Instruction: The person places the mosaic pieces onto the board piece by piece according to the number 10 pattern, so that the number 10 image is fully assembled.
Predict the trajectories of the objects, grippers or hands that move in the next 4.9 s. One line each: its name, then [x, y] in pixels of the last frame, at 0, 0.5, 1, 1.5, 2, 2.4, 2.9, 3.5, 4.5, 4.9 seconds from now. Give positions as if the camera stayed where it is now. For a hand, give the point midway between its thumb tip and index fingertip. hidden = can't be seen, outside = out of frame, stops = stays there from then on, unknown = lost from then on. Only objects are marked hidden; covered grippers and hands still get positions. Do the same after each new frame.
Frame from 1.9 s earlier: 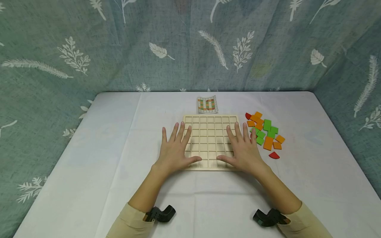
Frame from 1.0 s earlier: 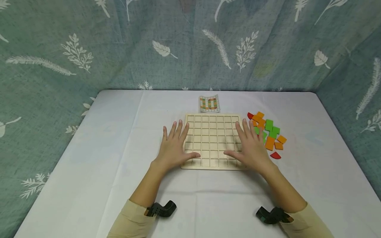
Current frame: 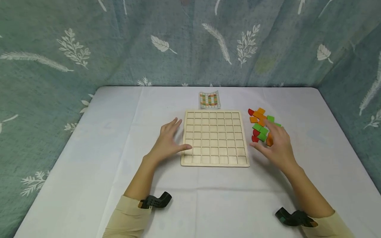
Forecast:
orange square tile: [280, 142] [280, 142] [280, 142] [280, 142] [280, 144] [279, 141] [267, 139] [247, 133] [214, 126] [201, 123]
right hand: [249, 133] [263, 135] [272, 137] [271, 142] [272, 144] [271, 144] [260, 142] [240, 135] [207, 127] [193, 124]

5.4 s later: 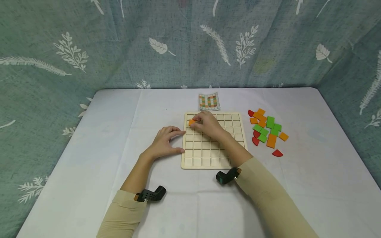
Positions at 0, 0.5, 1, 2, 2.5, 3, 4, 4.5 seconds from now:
right hand: [184, 123] [182, 122] [184, 122] [204, 122] [223, 123] [243, 124] [257, 140] [257, 140]

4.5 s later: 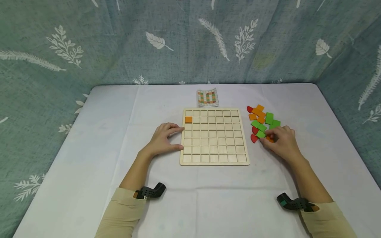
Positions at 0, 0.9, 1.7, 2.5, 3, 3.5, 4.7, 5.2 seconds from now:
green square tile: [261, 134] [238, 129] [218, 128] [200, 124] [198, 119] stops
right hand: [256, 137] [232, 132] [212, 130] [195, 125] [192, 119] [190, 118] [213, 124] [236, 131]

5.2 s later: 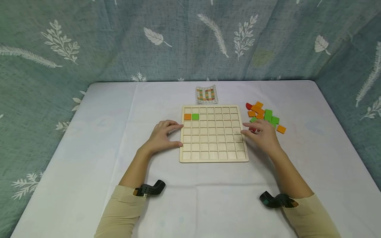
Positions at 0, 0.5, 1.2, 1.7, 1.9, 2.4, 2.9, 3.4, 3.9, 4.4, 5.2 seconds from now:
red quarter-circle tile: [253, 135] [253, 135] [248, 134] [235, 139] [230, 141] [219, 145] [213, 145] stops
right hand: [235, 128] [245, 135] [241, 137] [228, 142] [223, 143] [212, 148] [206, 148] [207, 147] [216, 146] [238, 146] [266, 148]

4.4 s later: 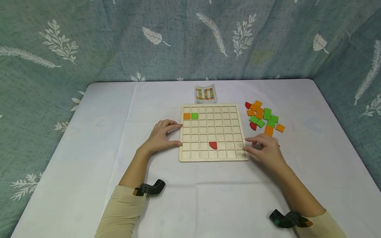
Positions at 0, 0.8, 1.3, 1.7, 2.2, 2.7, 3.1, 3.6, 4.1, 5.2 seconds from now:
red quarter-circle tile: [274, 145] [274, 145] [268, 147] [259, 145] [240, 142] [232, 144] stops
right hand: [237, 145] [265, 147] [257, 148] [249, 146] [230, 144] [223, 146] [221, 145] [235, 136] [246, 128] [243, 131]

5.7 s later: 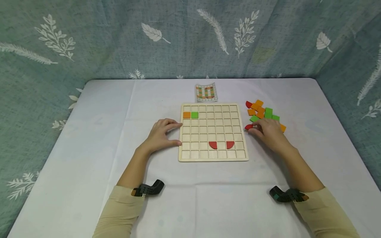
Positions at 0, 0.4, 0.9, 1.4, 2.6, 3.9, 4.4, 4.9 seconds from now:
red quarter-circle tile: [249, 127] [236, 122] [217, 117] [210, 115] stops
right hand: [244, 128] [231, 124] [211, 118] [204, 115] [226, 118] [262, 138] [256, 138] [255, 137]

